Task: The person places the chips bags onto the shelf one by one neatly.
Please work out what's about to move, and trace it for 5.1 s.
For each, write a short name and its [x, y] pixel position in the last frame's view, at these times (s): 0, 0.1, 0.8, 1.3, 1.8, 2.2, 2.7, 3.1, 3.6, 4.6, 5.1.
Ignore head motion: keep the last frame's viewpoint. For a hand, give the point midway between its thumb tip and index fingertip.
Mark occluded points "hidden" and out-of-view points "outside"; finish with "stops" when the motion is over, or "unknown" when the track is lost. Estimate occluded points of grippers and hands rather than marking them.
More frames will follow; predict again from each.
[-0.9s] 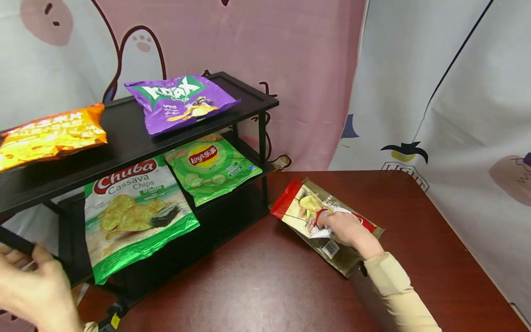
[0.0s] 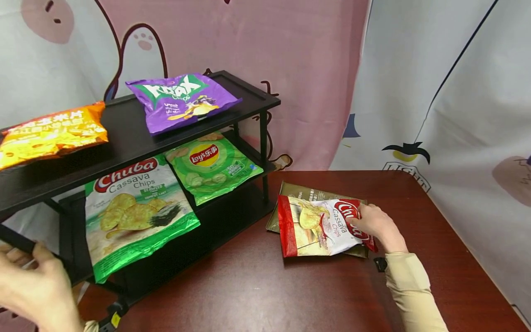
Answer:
red and white Chuba cassava chips bag: [325, 227] [326, 229] [331, 242] [333, 251] [335, 251] [332, 249] [314, 256] [283, 255] [248, 253] [238, 254] [214, 255]

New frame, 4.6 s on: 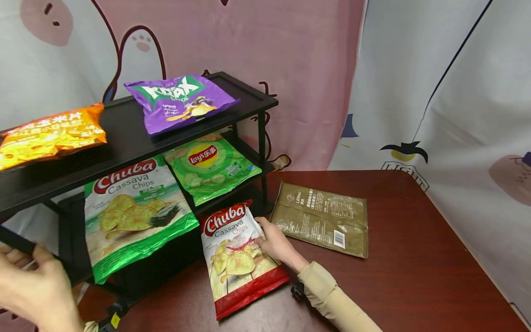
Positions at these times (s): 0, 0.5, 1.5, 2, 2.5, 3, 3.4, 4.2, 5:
red and white Chuba cassava chips bag: [237, 254] [213, 255] [205, 256] [191, 248] [186, 244] [186, 244] [179, 243] [171, 248] [175, 249]
right hand: [261, 230] [235, 232] [227, 282] [210, 272] [210, 264] [216, 261] [206, 257] [206, 264] [295, 228]

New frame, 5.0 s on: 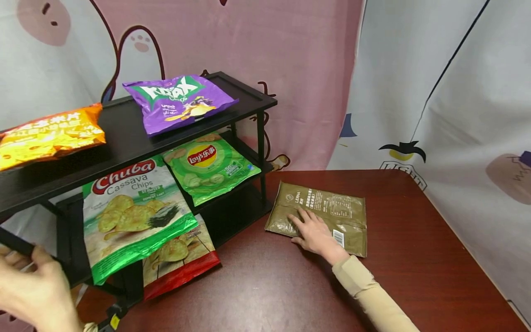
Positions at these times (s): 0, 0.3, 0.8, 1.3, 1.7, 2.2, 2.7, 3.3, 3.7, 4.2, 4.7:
light blue and brown cassava chips bag: [319, 218] [319, 218] [321, 215] [326, 211] [327, 210] [320, 199] [318, 198] [319, 204] [326, 215] [328, 223] [328, 223]
right hand: [295, 228] [304, 229] [309, 225] [321, 213] [324, 204] [332, 188] [337, 181] [344, 180] [353, 189] [353, 205] [313, 227]

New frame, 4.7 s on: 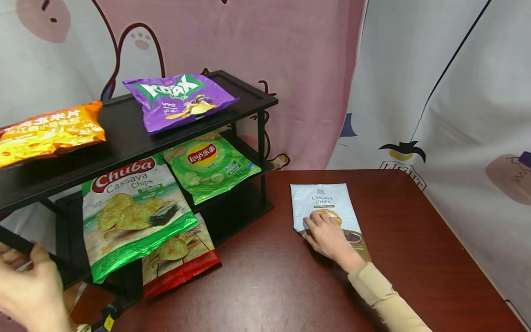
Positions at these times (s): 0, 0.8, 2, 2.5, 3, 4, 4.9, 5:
light blue and brown cassava chips bag: [328, 222] [327, 216] [321, 223] [320, 221] [318, 222] [268, 234] [245, 233] [245, 233]
right hand: [313, 227] [320, 219] [345, 205] [347, 204] [341, 203] [288, 213] [262, 207] [262, 206]

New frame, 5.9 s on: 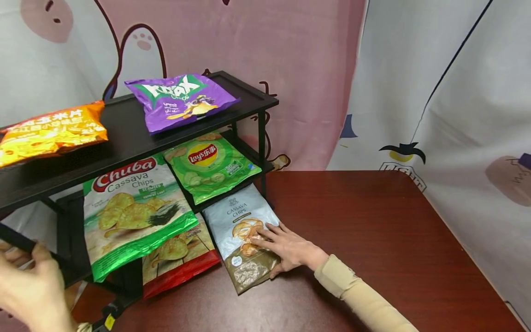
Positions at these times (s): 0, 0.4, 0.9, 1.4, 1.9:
light blue and brown cassava chips bag: [246, 234] [241, 229] [235, 220] [234, 219] [232, 216]
right hand: [266, 259] [261, 253] [252, 238] [252, 241] [255, 237]

